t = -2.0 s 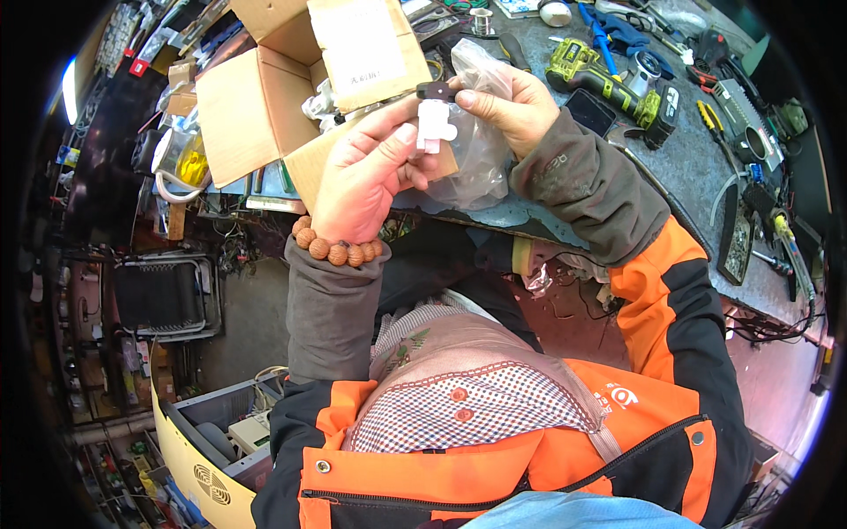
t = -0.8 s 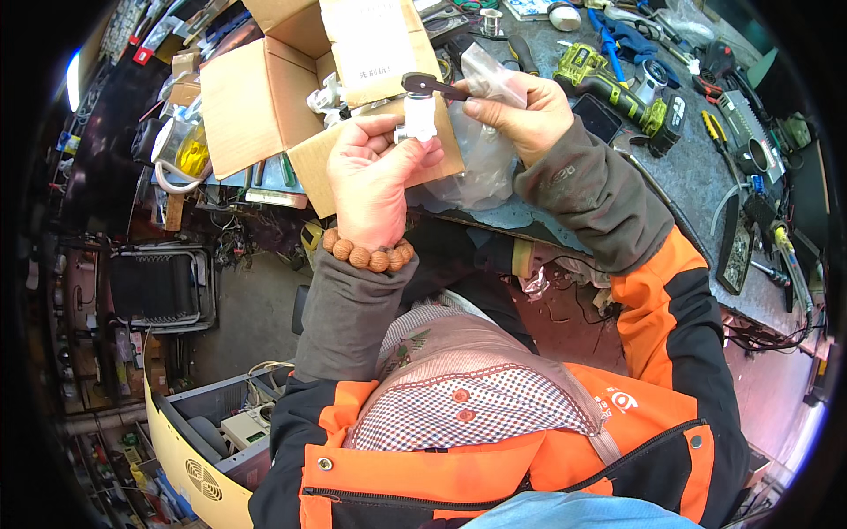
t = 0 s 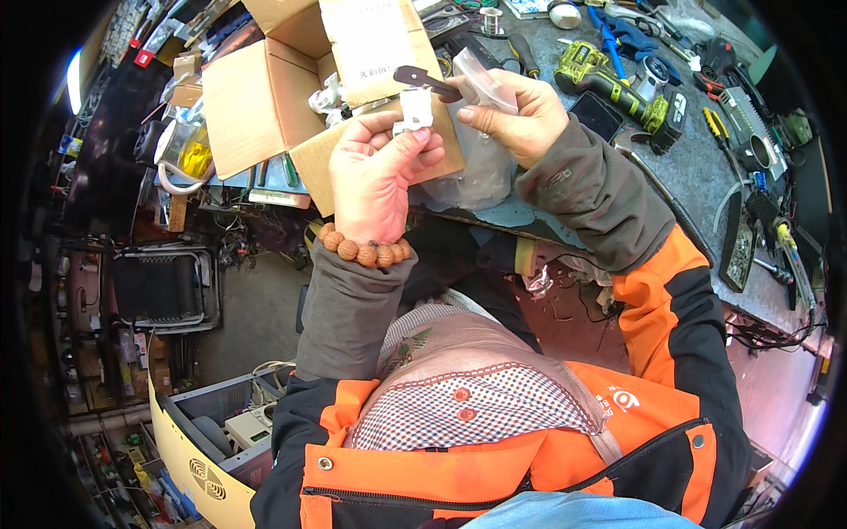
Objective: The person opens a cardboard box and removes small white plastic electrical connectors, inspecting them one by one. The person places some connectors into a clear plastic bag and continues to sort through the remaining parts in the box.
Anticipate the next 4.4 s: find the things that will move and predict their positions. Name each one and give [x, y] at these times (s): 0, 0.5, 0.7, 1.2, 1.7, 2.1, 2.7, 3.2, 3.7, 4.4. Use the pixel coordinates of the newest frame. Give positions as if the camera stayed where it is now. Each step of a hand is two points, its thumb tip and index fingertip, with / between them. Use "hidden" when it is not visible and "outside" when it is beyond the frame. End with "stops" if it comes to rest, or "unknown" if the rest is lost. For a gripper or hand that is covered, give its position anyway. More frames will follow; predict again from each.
clear plastic bag of parts: [476, 149] [480, 149] [481, 150] [476, 155] [480, 148] [479, 153] [476, 157] [473, 160] [509, 143] [531, 125]
white plastic tap with black lever: [417, 103] [417, 96] [417, 96] [414, 104] [431, 123] [426, 125] [353, 100] [279, 132] [213, 319] [236, 397]
left hand: [416, 132]/[405, 113] [402, 128]/[406, 106] [403, 129]/[407, 108] [405, 137]/[406, 110] [431, 145]/[415, 121] [430, 145]/[407, 125] [331, 130]/[362, 114] [272, 162]/[289, 145] [225, 323]/[212, 330] [246, 395]/[241, 405]
right hand: [459, 117]/[446, 83] [464, 112]/[451, 66] [464, 111]/[449, 66] [460, 127]/[441, 91] [467, 110]/[457, 79] [468, 119]/[462, 89] [463, 128]/[450, 101] [461, 140]/[452, 85] [509, 107]/[500, 68] [540, 88]/[530, 68]

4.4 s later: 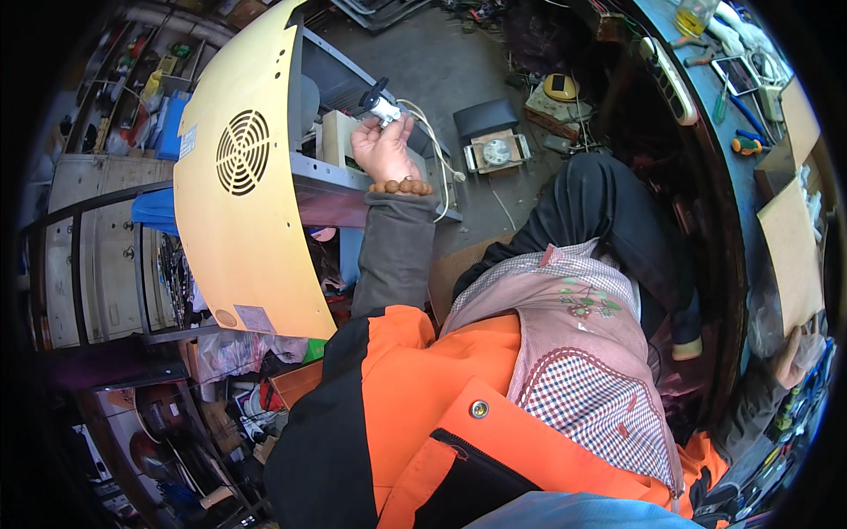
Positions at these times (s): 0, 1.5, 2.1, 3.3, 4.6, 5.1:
cardboard box: [797, 212] [797, 212] [797, 212] [797, 212] [797, 182] [785, 183]
clear plastic bag of parts: [774, 324] [768, 327] [771, 328] [766, 339] [790, 337] [781, 317]
white plastic tap with black lever: [381, 104] [383, 81] [393, 84] [448, 74] [794, 221] hidden
left hand: [396, 116]/[374, 116] [407, 88]/[378, 96] [412, 91]/[380, 97] [459, 86]/[427, 83] [780, 233]/[788, 219] unknown

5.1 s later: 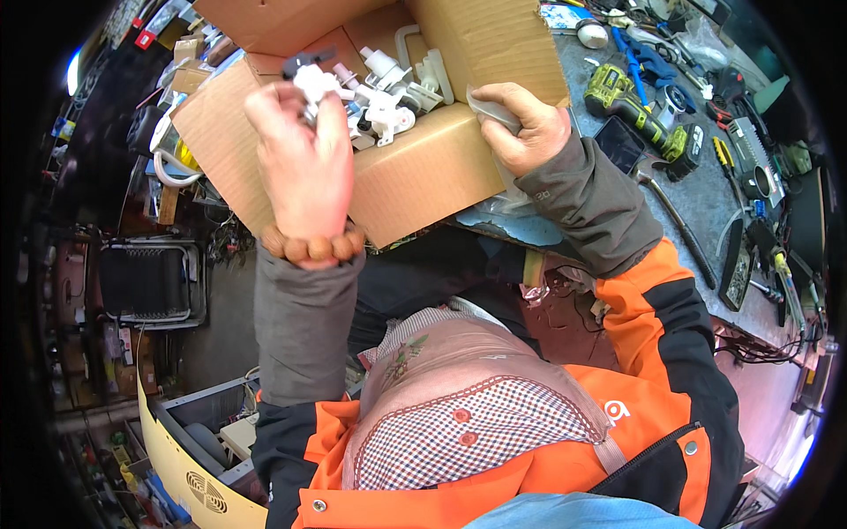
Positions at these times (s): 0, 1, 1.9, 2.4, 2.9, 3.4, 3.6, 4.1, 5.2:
cardboard box: [384, 106] [384, 104] [366, 92] stops
clear plastic bag of parts: [503, 172] [494, 125] [512, 194] [511, 183] [515, 176] [511, 173] [514, 174] [513, 180] [508, 182]
white plastic tap with white lever: hidden [387, 48] [445, 106] [456, 106] [478, 107] [465, 97] [465, 102] [459, 103] [461, 111]
left hand: [329, 92]/[296, 92] [372, 46]/[363, 48] [422, 94]/[419, 84] [404, 104]/[424, 79] [455, 128]/[458, 83] [428, 96]/[441, 75] [425, 99]/[444, 82] [418, 93]/[439, 85] [467, 134]/[444, 100]
right hand: [492, 120]/[477, 96] [484, 120]/[476, 103] [464, 129]/[462, 105] [474, 115]/[461, 98] [491, 84]/[469, 97] [490, 79]/[466, 94] [489, 83]/[464, 95] [474, 105]/[454, 85] [469, 131]/[459, 94]

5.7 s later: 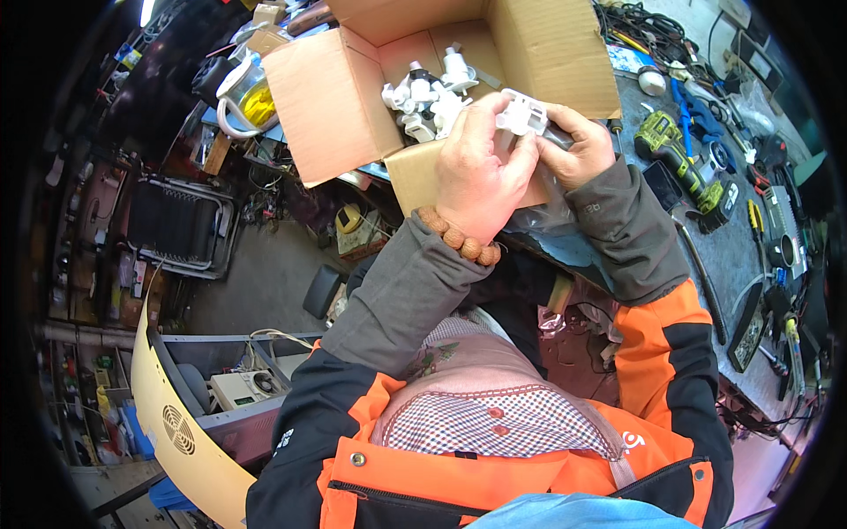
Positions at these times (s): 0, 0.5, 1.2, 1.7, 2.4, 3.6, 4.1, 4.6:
cardboard box: [437, 86] [440, 96] [443, 92] [442, 94] [445, 98] stops
white plastic tap with white lever: [521, 116] [421, 62] [443, 71] [448, 76] [478, 43] [478, 43] hidden hidden
left hand: [528, 136]/[506, 104] [423, 69]/[397, 36] [436, 78]/[442, 78] [434, 77]/[443, 87] [482, 132]/[494, 122] [455, 100]/[478, 81] [437, 46]/[426, 38] [420, 106]/[414, 87]
right hand: [529, 139]/[529, 108] [524, 143]/[528, 97] [522, 144]/[525, 101] [524, 145]/[524, 104] [527, 147]/[530, 128] [528, 147]/[530, 130] stops

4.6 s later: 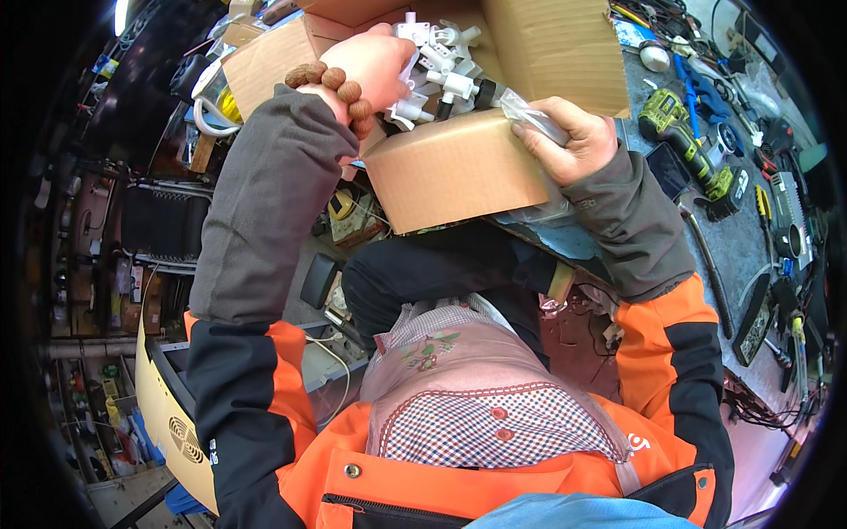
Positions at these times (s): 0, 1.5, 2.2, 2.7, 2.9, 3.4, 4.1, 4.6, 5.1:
pinkish plastic tap with black lever: hidden hidden [443, 22] [408, 41] [417, 35] [404, 29] stops
left hand: [402, 89]/[394, 69] [408, 108]/[425, 62] [416, 34]/[410, 9] [401, 44]/[399, 25] [404, 37]/[396, 15] [388, 38]/[381, 22] [379, 33]/[377, 23] [377, 34]/[379, 37] [374, 37]/[376, 45]

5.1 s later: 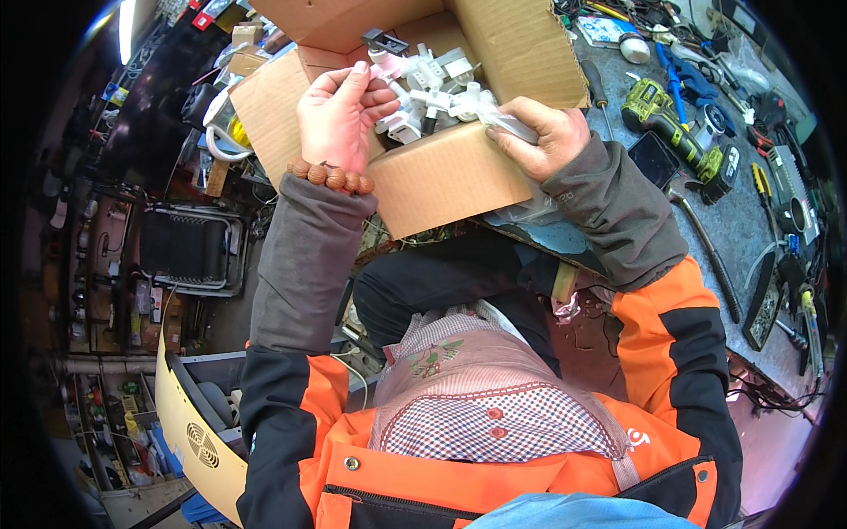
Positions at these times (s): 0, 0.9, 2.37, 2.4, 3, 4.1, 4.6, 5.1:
cardboard box: [413, 93] [411, 96] [414, 95] [415, 95] [421, 95] [382, 73] [403, 82] [403, 82]
clear plastic bag of parts: [527, 188] [526, 187] [524, 185] [524, 185] [530, 185] [541, 142] [583, 132] [552, 128]
square white plastic connector: hidden hidden [358, 35] [358, 36] [395, 120] hidden hidden hidden
left hand: [359, 64]/[363, 71] [356, 60]/[357, 63] [359, 41]/[341, 30] [358, 43]/[340, 32] [410, 133]/[403, 109] [391, 140]/[368, 88] [437, 192]/[442, 159] [507, 167]/[499, 150]
right hand: [495, 134]/[500, 120] [496, 134]/[501, 121] [496, 135]/[501, 120] [497, 135]/[501, 120] [498, 136]/[501, 121] [548, 80]/[543, 62] [592, 33]/[577, 17] [595, 33]/[594, 37]

